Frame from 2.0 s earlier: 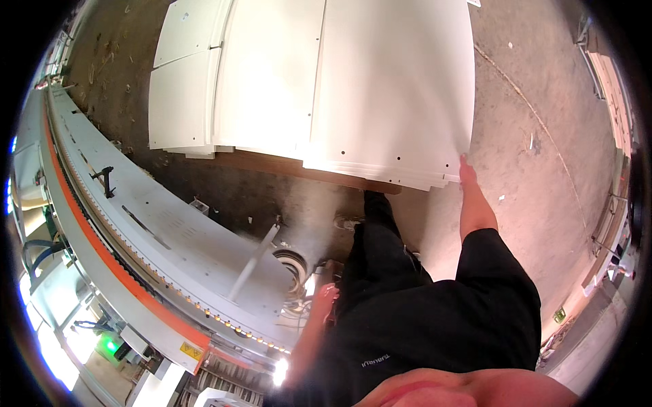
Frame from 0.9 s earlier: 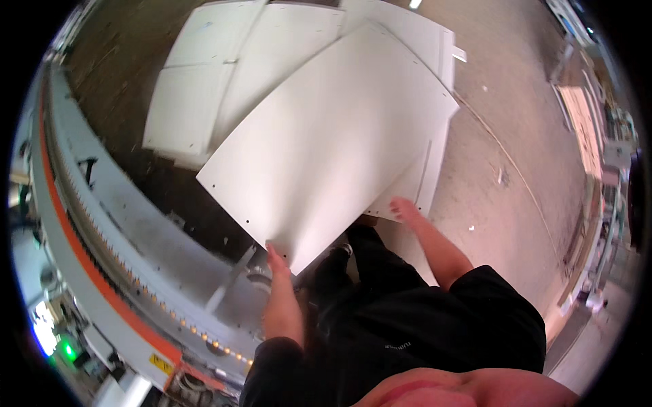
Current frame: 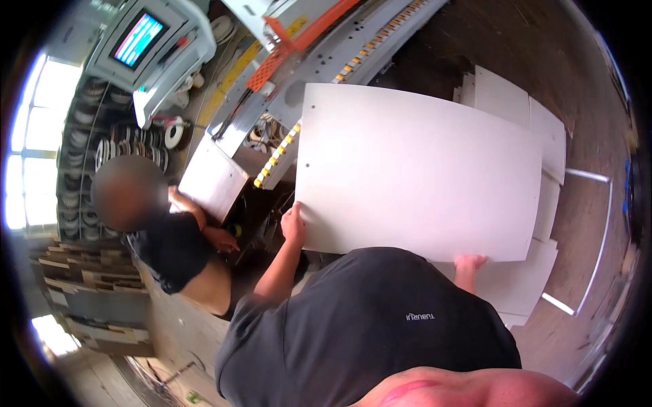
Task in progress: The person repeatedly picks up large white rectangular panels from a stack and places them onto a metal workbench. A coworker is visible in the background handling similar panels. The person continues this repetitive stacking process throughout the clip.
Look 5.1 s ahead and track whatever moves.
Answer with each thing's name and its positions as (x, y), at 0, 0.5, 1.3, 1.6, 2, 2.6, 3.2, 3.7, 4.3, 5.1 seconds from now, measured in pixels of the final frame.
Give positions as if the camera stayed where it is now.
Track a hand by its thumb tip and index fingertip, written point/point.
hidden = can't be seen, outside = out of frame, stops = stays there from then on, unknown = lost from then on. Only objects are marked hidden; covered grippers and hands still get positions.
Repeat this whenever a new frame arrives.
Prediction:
plain white panel with drilled holes: (423, 168) (359, 163) (309, 173) (308, 165) (300, 163) (293, 159) (287, 156) (293, 148) (304, 132) (381, 52)
left hand: (298, 203)/(305, 212) (275, 251)/(282, 254) (279, 291)/(282, 286) (283, 281)/(289, 276) (274, 275)/(281, 272) (281, 268)/(288, 268) (286, 254)/(295, 253) (271, 255)/(262, 246) (296, 228)/(289, 208) (303, 285)/(302, 285)
right hand: (485, 248)/(479, 236) (467, 182)/(456, 174) (395, 163)/(396, 170) (384, 173)/(388, 181) (365, 166)/(372, 173) (370, 155)/(374, 162) (375, 135)/(376, 143) (338, 184)/(344, 194) (328, 221)/(333, 227) (394, 266)/(394, 275)

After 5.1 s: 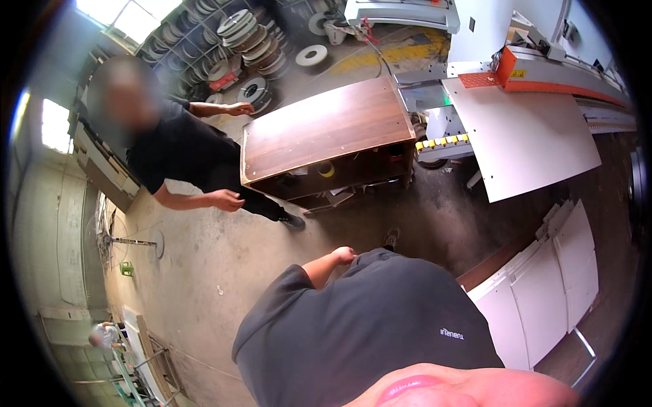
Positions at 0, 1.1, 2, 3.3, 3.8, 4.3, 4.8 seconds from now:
white grooved panel with sticker: (499, 326) (488, 344) (479, 343) (492, 271) (431, 201) (384, 163) (395, 146)
left hand: (358, 259)/(353, 259) (367, 249)/(367, 247) (423, 290)/(420, 290) (391, 208)/(389, 219) (316, 209)/(324, 213) (287, 237)/(288, 238) (288, 228)/(289, 236)
right hand: (446, 299)/(441, 306) (423, 336)/(413, 335) (413, 346)/(404, 338) (460, 350)/(459, 338) (491, 274)/(489, 261) (463, 219)/(456, 222) (455, 206)/(452, 214)

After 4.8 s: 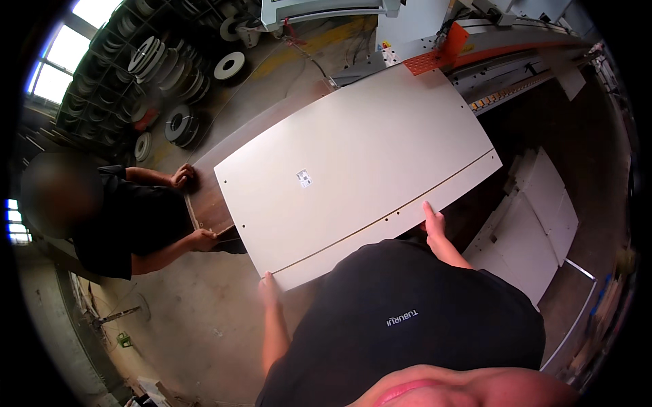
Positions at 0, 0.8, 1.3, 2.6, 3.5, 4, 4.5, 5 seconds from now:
white grooved panel with sticker: (357, 175) (396, 153) (412, 140) (502, 104) stops
wide white panel with drilled holes: (509, 259) (509, 259) (509, 259) (509, 259) (509, 259) (501, 306) (490, 304) (484, 307)
left hand: (267, 272)/(271, 278) (308, 253)/(314, 259) (348, 237)/(350, 244) (316, 280)/(316, 281) (328, 265)/(324, 264) (360, 273)/(355, 273) (375, 289)/(370, 288) (386, 265)/(380, 266)
right hand: (426, 204)/(424, 210) (464, 178)/(461, 185) (469, 172)/(464, 182) (375, 240)/(374, 236) (424, 274)/(423, 279) (432, 304)/(426, 311) (430, 312)/(417, 307) (418, 323)/(407, 315)

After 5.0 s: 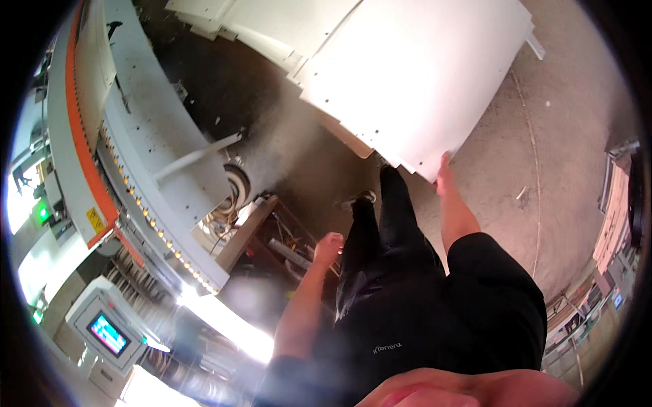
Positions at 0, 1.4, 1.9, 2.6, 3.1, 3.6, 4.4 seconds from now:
wide white panel with drilled holes: (418, 71) (279, 166) (251, 250) (234, 284) (209, 290) (200, 274) (180, 248)
left hand: (340, 236)/(343, 240) (287, 312)/(301, 303) (325, 332)/(332, 323) (345, 337)/(353, 330) (340, 339)/(349, 333) (321, 328)/(332, 321) (289, 292)/(295, 286)
right hand: (445, 154)/(434, 162) (408, 111)/(391, 110) (259, 198)/(259, 191) (229, 235)/(240, 223) (225, 239)/(241, 233) (197, 201)/(210, 187) (235, 218)/(251, 214)

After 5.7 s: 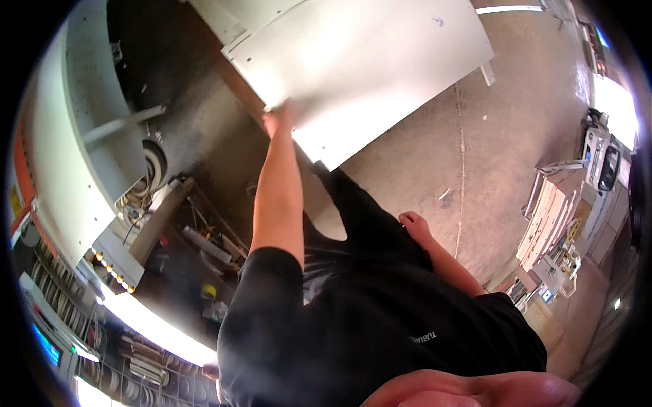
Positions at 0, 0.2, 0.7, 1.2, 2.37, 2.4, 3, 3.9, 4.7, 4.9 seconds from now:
white panel with edge groove and sticker: (357, 66) (372, 61) (366, 77) (312, 230) (154, 341) (153, 341) (132, 343) (115, 327) (117, 239) (111, 234)
left hand: (289, 102)/(271, 114) (281, 111)/(277, 121) (244, 162)/(251, 165) (186, 278)/(197, 268) (249, 340)/(251, 331) (254, 339)/(256, 330) (265, 338)/(274, 328) (262, 343)/(268, 332) (222, 315)/(229, 301) (212, 302)/(225, 290)
right hand: (402, 218)/(401, 218) (398, 217)/(398, 216) (395, 187)/(395, 191) (406, 145)/(390, 141) (171, 184)/(183, 179) (169, 188)/(182, 182) (154, 215)/(171, 207) (155, 214)/(177, 206) (114, 135)/(132, 130) (141, 165)/(163, 163)

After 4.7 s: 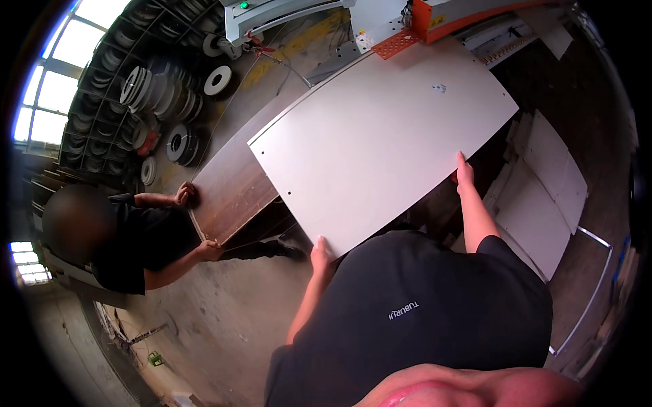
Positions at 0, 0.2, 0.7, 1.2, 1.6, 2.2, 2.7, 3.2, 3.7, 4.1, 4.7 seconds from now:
white panel with edge groove and sticker: (382, 137) (385, 130) (497, 80) stops
white panel with inset groove and sticker: (514, 249) (514, 249) (514, 249) (514, 249) (497, 278) (490, 282) (471, 272) (408, 207) (375, 191) (370, 174) (360, 152)
left hand: (322, 235)/(330, 239) (337, 227)/(341, 235) (358, 259)/(354, 256) (413, 252)/(408, 255) (440, 252)/(431, 252) (397, 236)/(394, 236) (358, 235)/(357, 249) (296, 234)/(303, 243) (271, 237)/(280, 239) (277, 256)/(285, 261) (281, 252)/(286, 255)
right hand: (460, 152)/(455, 160) (446, 177)/(439, 187) (419, 307)/(413, 312) (387, 341)/(390, 337) (396, 343)/(392, 343) (447, 320)/(442, 313) (456, 314)/(455, 303) (469, 252)/(462, 236) (448, 234)/(436, 227) (425, 196)/(422, 200) (410, 171)/(409, 180)

